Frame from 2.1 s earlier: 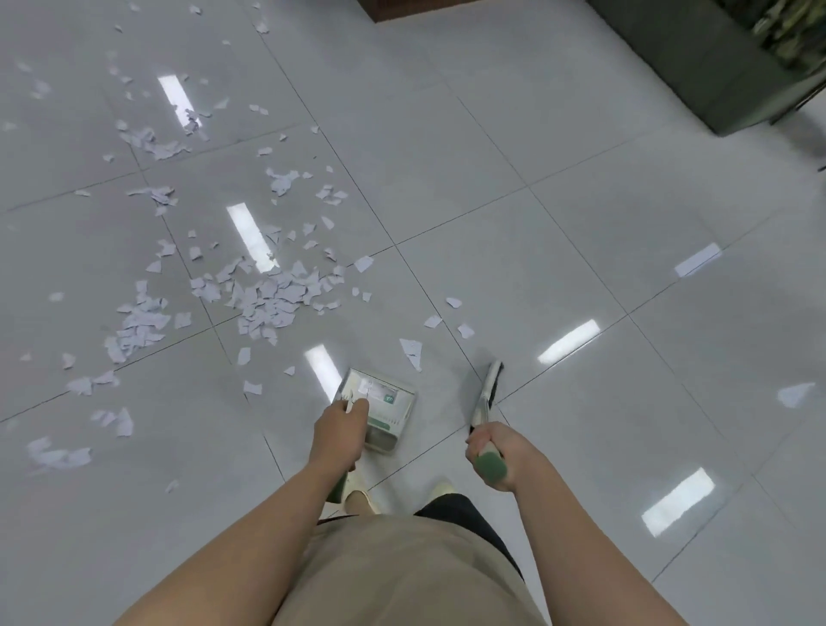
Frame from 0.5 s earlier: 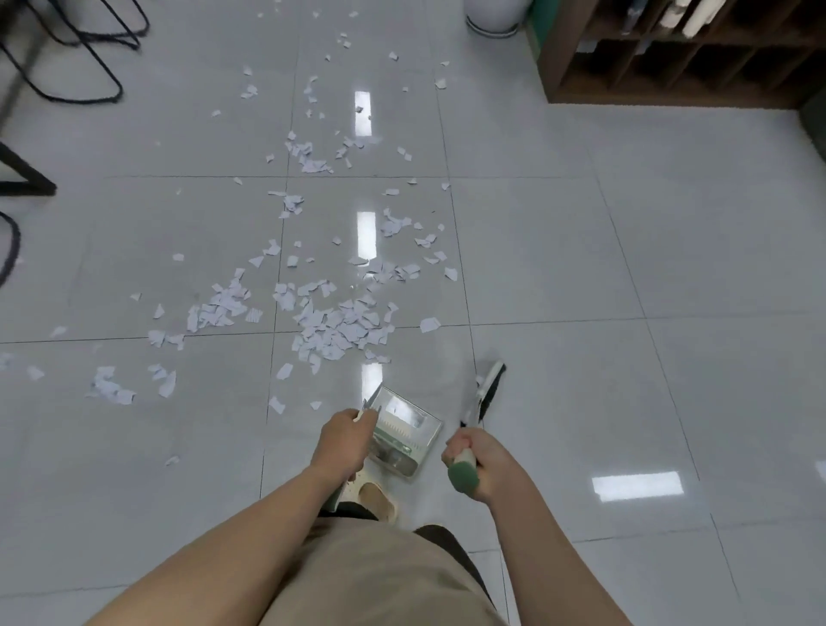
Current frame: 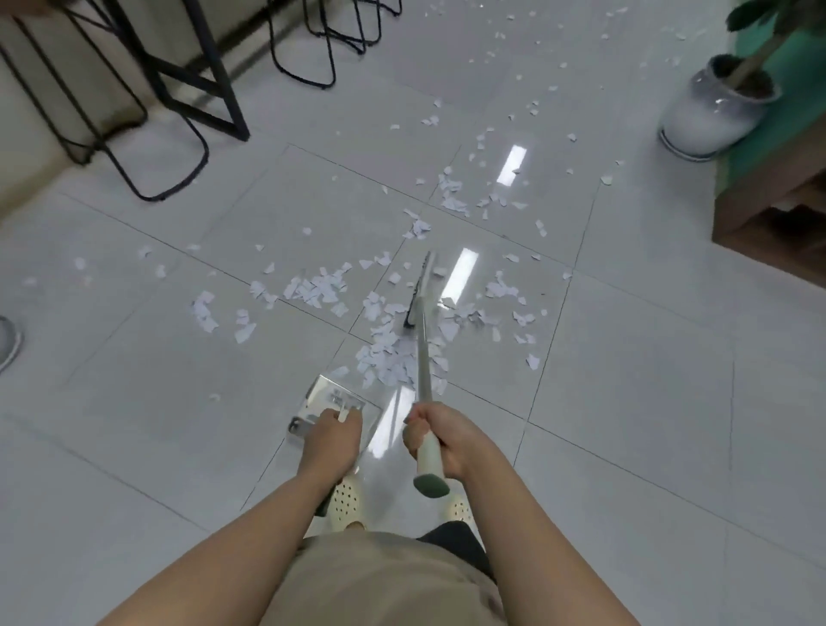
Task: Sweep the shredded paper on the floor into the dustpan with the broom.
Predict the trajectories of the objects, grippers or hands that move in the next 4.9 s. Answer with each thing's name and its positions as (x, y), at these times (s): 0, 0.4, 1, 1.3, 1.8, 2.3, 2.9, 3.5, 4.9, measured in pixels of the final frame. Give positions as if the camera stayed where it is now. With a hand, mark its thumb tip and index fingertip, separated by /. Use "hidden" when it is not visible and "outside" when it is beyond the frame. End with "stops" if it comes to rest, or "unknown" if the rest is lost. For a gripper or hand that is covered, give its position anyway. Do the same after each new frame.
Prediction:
white broom with green-tipped handle: (423, 355) (335, 422) (471, 326) (389, 344) (174, 422) (240, 290) (177, 222) (164, 225) outside
white long-handled dustpan: (330, 410) (300, 473) (322, 488) (300, 446) (200, 473) (172, 433) (146, 354) (145, 323) outside
shredded white paper: (394, 338) (394, 338) (499, 293) (419, 215) stops
left hand: (350, 412)/(347, 424) (283, 488)/(303, 509) (293, 519)/(312, 537) (262, 482)/(280, 501) (155, 489)/(159, 513) (150, 454)/(161, 465) (107, 410)/(137, 407) (104, 376)/(128, 373) outside
right hand: (406, 427)/(414, 418) (385, 470)/(390, 459) (464, 392)/(454, 390) (408, 398)/(409, 387) (220, 441)/(221, 433) (252, 310)/(252, 300) (66, 261)/(59, 249) (171, 238)/(171, 230) outside

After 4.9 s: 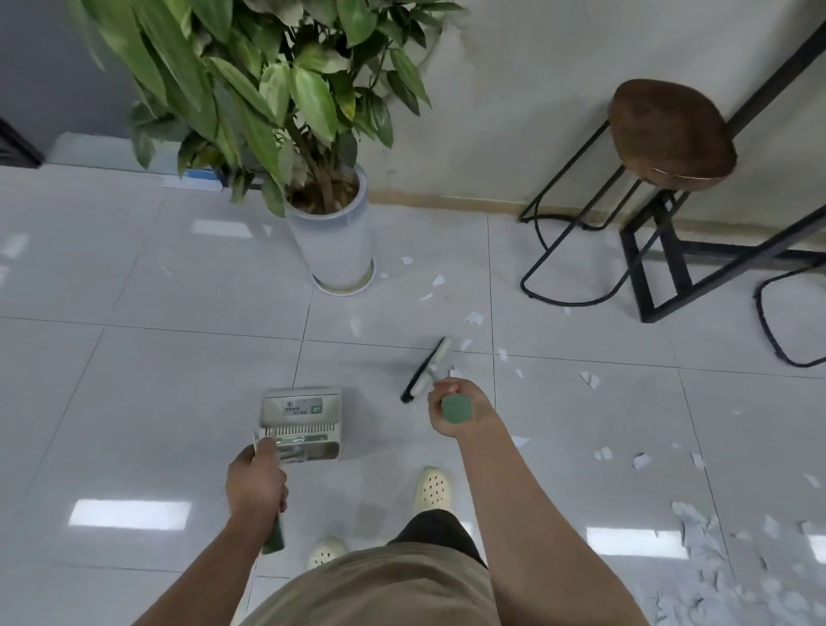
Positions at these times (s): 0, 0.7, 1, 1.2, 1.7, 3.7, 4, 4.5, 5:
white broom with green-tipped handle: (435, 378) (584, 367) (483, 245) (425, 195) (379, 201) (657, 181) (659, 179) (566, 153) (512, 193)
white long-handled dustpan: (301, 425) (414, 337) (389, 283) (360, 253) (332, 242) (539, 218) (551, 210) (507, 178) (458, 179)
left hand: (269, 444)/(277, 463) (354, 351)/(366, 368) (356, 308)/(356, 325) (333, 270)/(335, 284) (300, 244)/(298, 268) (496, 214)/(497, 221) (503, 201)/(502, 209) (470, 166)/(469, 175) (440, 174)/(440, 184)
right hand: (438, 392)/(447, 385) (504, 347)/(512, 339) (454, 270)/(474, 285) (412, 224)/(430, 234) (378, 216)/(390, 222) (633, 188)/(654, 184) (618, 165)/(632, 164) (553, 165)/(569, 166) (502, 212)/(517, 213)

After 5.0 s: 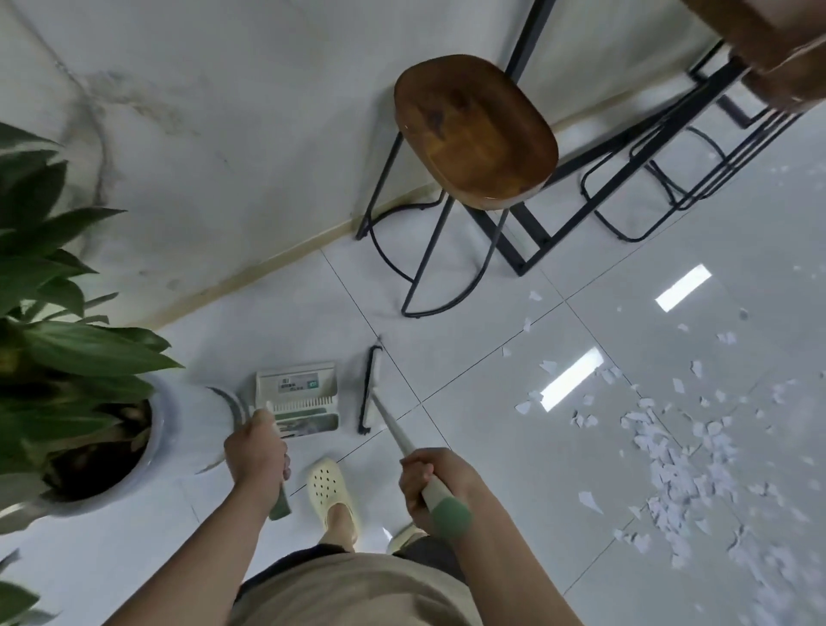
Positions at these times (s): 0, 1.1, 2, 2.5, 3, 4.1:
white broom with green-tipped handle: (392, 423) (551, 477) (560, 501) (448, 558) (655, 592) (698, 449)
white long-handled dustpan: (297, 401) (422, 428) (380, 472) (343, 478) (401, 544) (537, 427)
left hand: (267, 417)/(278, 431) (380, 480)/(391, 485) (316, 494)/(331, 513) (315, 517)/(330, 534) (378, 581)/(393, 583) (491, 414)/(499, 432)
right hand: (401, 470)/(421, 465) (549, 542)/(575, 541) (502, 556)/(513, 557) outside outside (648, 491)/(675, 499)

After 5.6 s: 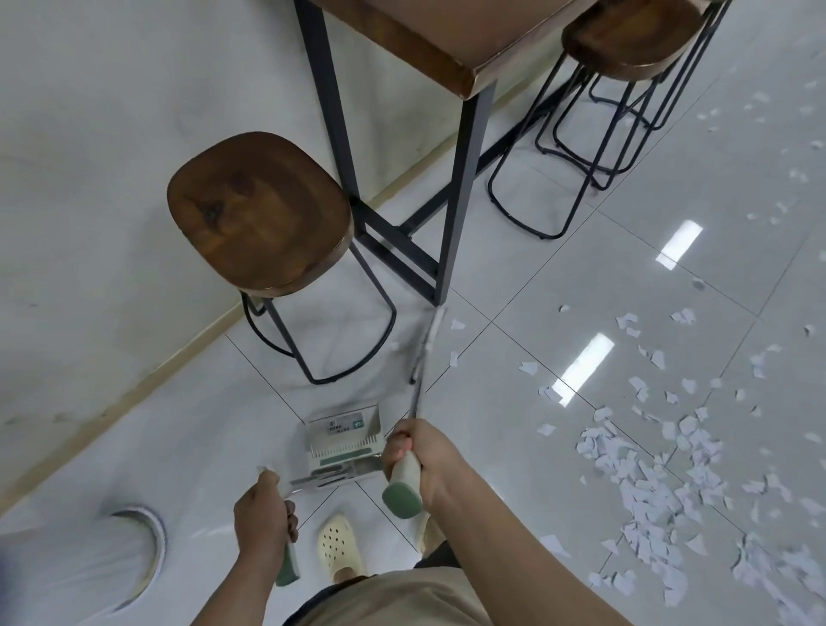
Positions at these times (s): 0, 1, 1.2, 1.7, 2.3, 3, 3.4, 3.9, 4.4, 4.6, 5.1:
white broom with green-tipped handle: (418, 390) (540, 361) (535, 348) (650, 351) (698, 406) (668, 574) (766, 477) outside outside (819, 613) outside
white long-handled dustpan: (345, 445) (409, 401) (435, 383) (501, 367) (543, 341) (590, 388) (631, 391) (723, 440) (794, 536) (814, 514) outside
shredded white paper: (652, 490) (652, 490) (652, 490) (652, 490) (652, 490) (652, 490) outside (723, 389) stops
left hand: (275, 478)/(286, 493) (349, 421)/(356, 435) (373, 404)/(379, 416) (429, 373)/(432, 386) (503, 326)/(503, 339) (558, 360)/(551, 362) (590, 355)/(586, 362) (692, 411)/(685, 421) (752, 465)/(741, 471) (763, 442)/(757, 448) (818, 427)/(815, 434)
right hand: (389, 440)/(403, 438) (478, 388)/(486, 381) (504, 377)/(522, 373) (603, 363)/(619, 365) (642, 419)/(664, 431) (626, 528)/(635, 547) (708, 471)/(728, 505) outside outside (755, 562)/(787, 590) outside

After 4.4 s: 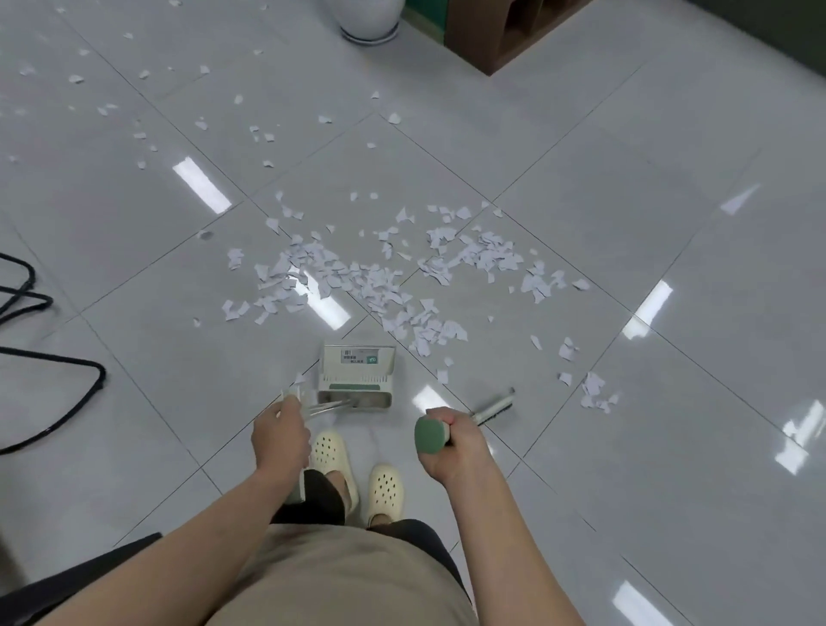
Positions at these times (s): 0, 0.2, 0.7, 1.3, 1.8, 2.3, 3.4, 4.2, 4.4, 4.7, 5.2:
white broom with green-tipped handle: (475, 418) (408, 388) (360, 257) (621, 337) (692, 395) (570, 300) (643, 228) (583, 132) (595, 110) (624, 117) (591, 124)
white long-handled dustpan: (356, 378) (340, 356) (285, 313) (464, 304) (550, 320) (513, 298) (510, 216) (565, 195) (560, 187) (537, 171) (492, 149)
shredded white paper: (374, 284) (374, 284) (374, 284) (374, 284) (374, 284) (374, 284) (374, 284) (393, 182) (301, 255) stops
left hand: (293, 401)/(298, 414) (274, 381)/(276, 395) (269, 323)/(275, 329) (451, 331)/(449, 337) (530, 347)/(530, 357) (499, 324)/(502, 338) (512, 226)/(511, 231) (541, 205)/(547, 195) (538, 194)/(543, 190) (535, 180)/(535, 184) (484, 153)/(489, 157)
right hand: (424, 428)/(431, 417) (375, 422)/(390, 413) (367, 306)/(386, 304) (584, 396)/(599, 389) (664, 427)/(676, 419) (567, 348)/(573, 337) (635, 258)/(656, 249) (612, 155)/(620, 157) (623, 137)/(627, 143) (645, 136)/(644, 148) (594, 145)/(607, 137)

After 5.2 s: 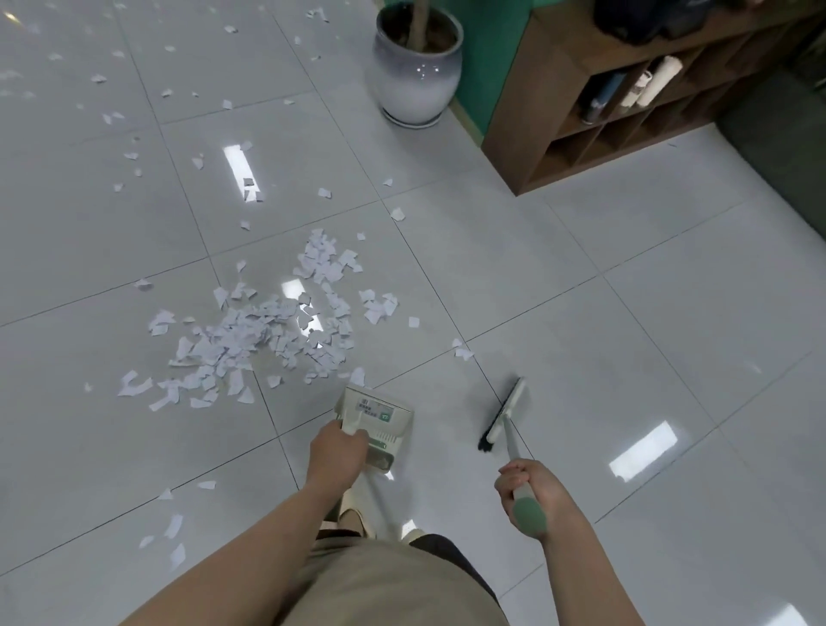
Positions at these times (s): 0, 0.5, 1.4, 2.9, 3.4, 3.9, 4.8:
white broom with green-tipped handle: (511, 441) (413, 337) (407, 311) (190, 303) (166, 381) (223, 234) outside
white long-handled dustpan: (373, 426) (333, 383) (297, 394) (190, 424) (209, 461) (205, 406) outside
shredded white paper: (258, 330) (258, 330) (258, 330) (258, 330) (258, 330) (189, 153) (113, 301)
left hand: (358, 432)/(364, 436) (306, 404)/(314, 404) (320, 445)/(326, 439) (214, 472)/(222, 471) (258, 490)/(266, 486) (246, 447)/(254, 440) outside
right hand: (503, 477)/(521, 474) (406, 372)/(414, 361) (356, 345)/(362, 337) (196, 362)/(189, 357) (226, 388)/(215, 373) (259, 275)/(248, 263) (151, 607)/(130, 614)

